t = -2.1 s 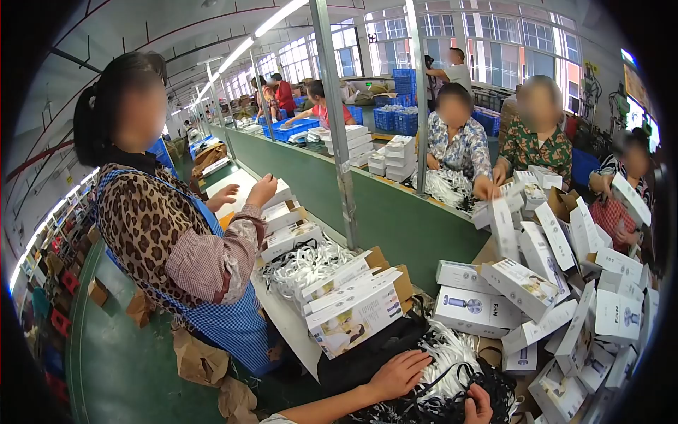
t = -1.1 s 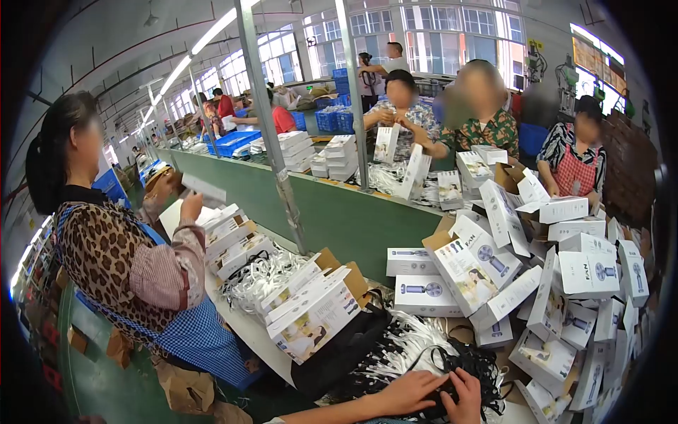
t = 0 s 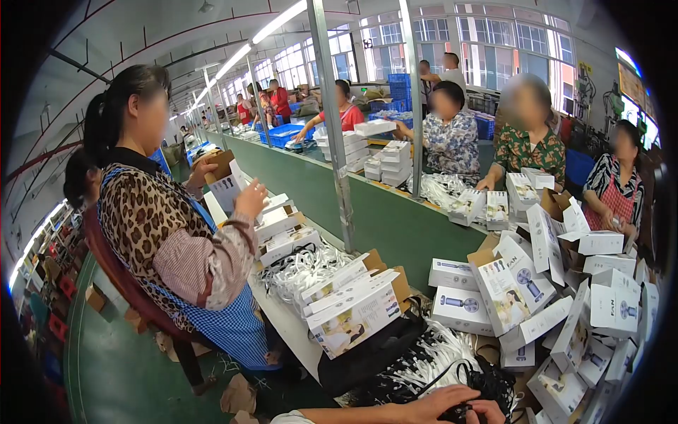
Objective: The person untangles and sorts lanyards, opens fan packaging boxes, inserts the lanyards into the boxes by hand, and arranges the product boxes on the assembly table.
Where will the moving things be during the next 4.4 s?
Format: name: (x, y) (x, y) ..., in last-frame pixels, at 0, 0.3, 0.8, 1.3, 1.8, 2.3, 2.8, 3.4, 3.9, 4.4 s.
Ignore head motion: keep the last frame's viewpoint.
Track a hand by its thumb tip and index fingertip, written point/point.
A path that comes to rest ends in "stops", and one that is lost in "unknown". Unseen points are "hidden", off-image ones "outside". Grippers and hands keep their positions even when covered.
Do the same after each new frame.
black lanyard: (460, 411) (469, 414) (485, 400) (438, 404) (468, 416) (451, 395) (467, 392) (465, 390) (462, 385) (494, 362)
white fan packaging box: (557, 390) (557, 390) (557, 390) (557, 390) (557, 390) (557, 390) (557, 390) (557, 390) (565, 388) (480, 398)
left hand: (467, 407)/(472, 394) (460, 411)/(462, 402) (454, 400)/(447, 398) (458, 375)/(471, 371) outside (463, 369)/(454, 391) (473, 389)/(468, 388) (471, 377)/(463, 388) (467, 371)/(463, 385) (494, 378)/(497, 349)
right hand: (470, 412)/(473, 407) (480, 423)/(480, 420) (552, 403)/(552, 400) outside outside/(485, 418) (440, 414)/(442, 409) (456, 409)/(456, 396) outside (566, 416)/(571, 416) (499, 416)/(495, 415)

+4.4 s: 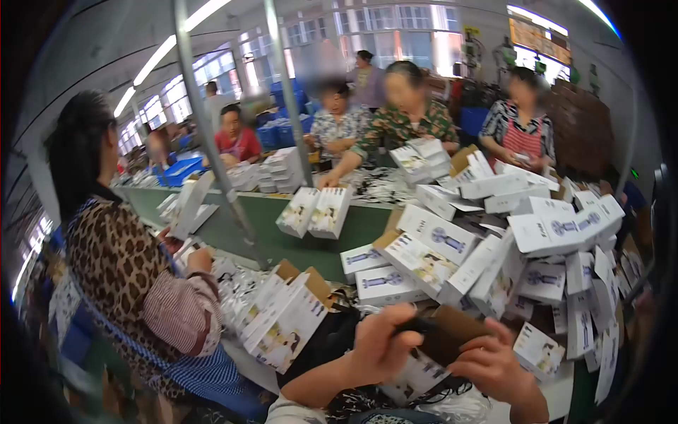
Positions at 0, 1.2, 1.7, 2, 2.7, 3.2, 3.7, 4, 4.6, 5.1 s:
white fan packaging box: (429, 360) (422, 319) (342, 214) (337, 207) (335, 225) (329, 192) stops
left hand: (419, 340)/(411, 311) (385, 349)/(390, 330) (329, 249)/(334, 253) (317, 225)/(324, 234) (309, 239)/(302, 261) (388, 230)/(368, 207) (310, 320)/(285, 292) stops
right hand: (462, 369)/(457, 370) (486, 322)/(492, 312) (429, 329)/(432, 312) (427, 332)/(426, 325) (431, 324)/(429, 318) (433, 328)/(431, 323) (432, 328)/(430, 323) stops

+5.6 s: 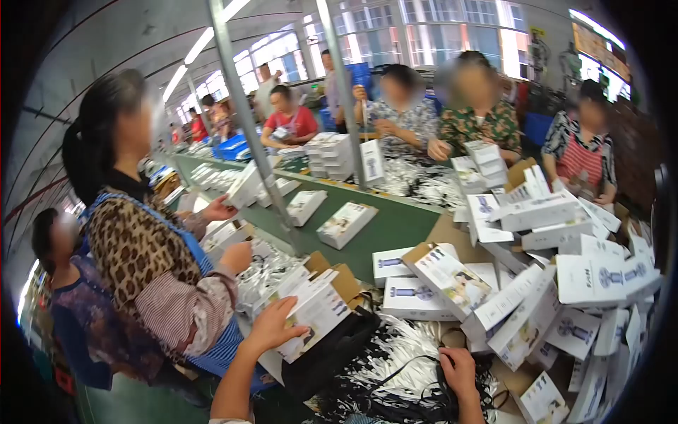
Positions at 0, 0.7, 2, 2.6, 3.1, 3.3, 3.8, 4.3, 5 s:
black lanyard: (415, 358) (415, 358) (429, 399) (468, 389) (415, 385) (402, 368) (435, 378) (425, 377) (423, 382)
left hand: (306, 331)/(296, 300) (304, 335)/(291, 297) (430, 417)/(445, 395) outside/(418, 423) (411, 381)/(443, 360) (428, 321)/(444, 300) (420, 380)/(423, 386) (423, 380)/(424, 388) (421, 389)/(422, 387)
right hand: (443, 357)/(444, 351) (438, 375)/(439, 362) (428, 410)/(428, 402) (540, 393)/(533, 398) (408, 421)/(386, 406) outside (439, 400)/(447, 395) (402, 401)/(408, 393) (412, 399)/(403, 401)

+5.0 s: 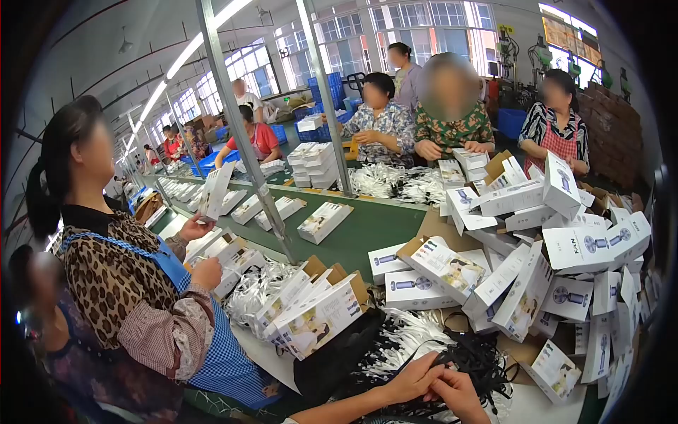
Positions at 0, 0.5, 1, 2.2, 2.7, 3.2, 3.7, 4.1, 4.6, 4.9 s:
black lanyard: (436, 366) (424, 370) (445, 355) (434, 346) (431, 347) (433, 346) (457, 348) (457, 348) hidden hidden
white fan packaging box: (551, 371) (551, 371) (551, 371) (551, 371) (551, 371) (560, 367) (496, 353) (483, 370) (513, 365) (489, 347)
left hand: (441, 368)/(441, 367) (427, 348)/(421, 364) (434, 365)/(420, 367) (429, 361)/(415, 366) (428, 361)/(416, 365) (430, 361)/(416, 365) (459, 352)/(437, 355) (453, 366)/(447, 356) (468, 375)/(475, 332) unknown
right hand: (434, 379)/(425, 383) (434, 387)/(425, 377) (472, 370)/(467, 361) (546, 411)/outside (495, 350)/(497, 332) (528, 374)/(536, 359) (493, 383)/(497, 381) (442, 392)/(444, 388) (513, 390)/(522, 394) unknown

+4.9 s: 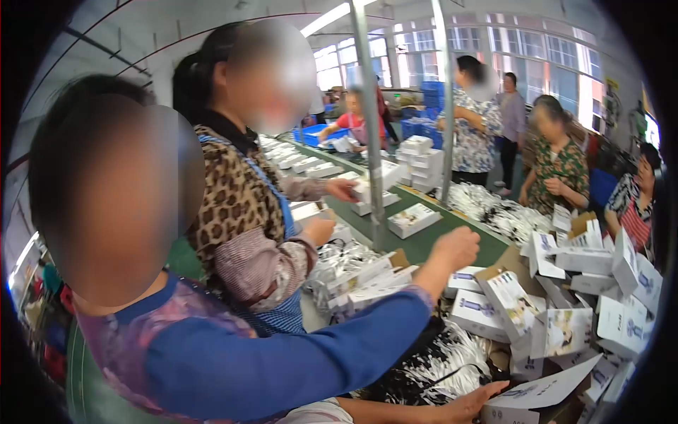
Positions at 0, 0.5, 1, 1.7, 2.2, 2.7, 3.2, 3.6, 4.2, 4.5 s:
white fan packaging box: (533, 377) (514, 347) (514, 353) (512, 350) (513, 354) (511, 354) (510, 355) stops

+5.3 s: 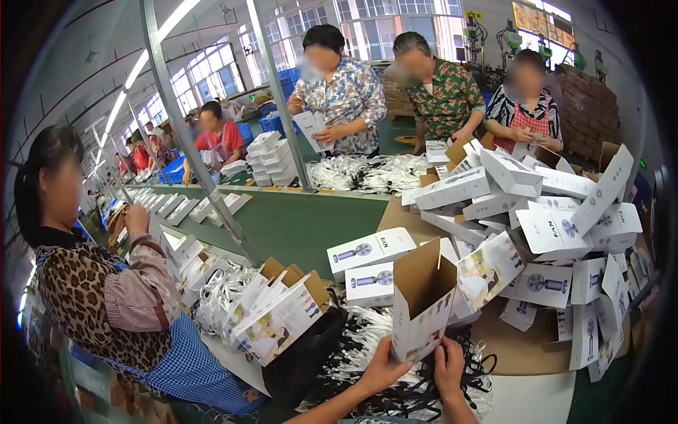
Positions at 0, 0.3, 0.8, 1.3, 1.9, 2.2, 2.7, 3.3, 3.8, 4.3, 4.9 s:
white fan packaging box: (424, 302) (406, 297) (403, 306) (409, 310) (416, 309) (421, 307) (428, 308) (423, 307) (415, 304) (418, 304) (424, 302)
white FAN box with extended flap: (551, 231) (551, 231) (537, 230) (524, 227) (524, 227) (524, 227) (524, 227) (480, 224) (488, 246) stops
white fan packaging box: (587, 279) (587, 279) (587, 279) (609, 313) (574, 322) (563, 310) (535, 303) hidden hidden hidden hidden
white fan packaging box: (585, 335) (585, 335) (585, 335) (585, 335) (571, 383) (522, 360) (520, 359) (520, 359) (520, 359) (510, 362) (505, 362)
left hand: (411, 364)/(400, 337) (407, 362)/(396, 333) (407, 363)/(399, 336) (409, 367)/(405, 342) (421, 366)/(408, 336) (419, 370)/(406, 332) (425, 373)/(413, 332) (424, 368)/(413, 334) stops
right hand: (439, 348)/(442, 338) (499, 343)/(539, 327) (557, 221)/(568, 208) (593, 270)/(597, 264) (601, 344)/(602, 339) (591, 323)/(590, 326) (583, 312)/(587, 311) (553, 277)/(554, 269) (584, 335)/(580, 312) (514, 347)/(517, 330) (552, 358)/(563, 344)

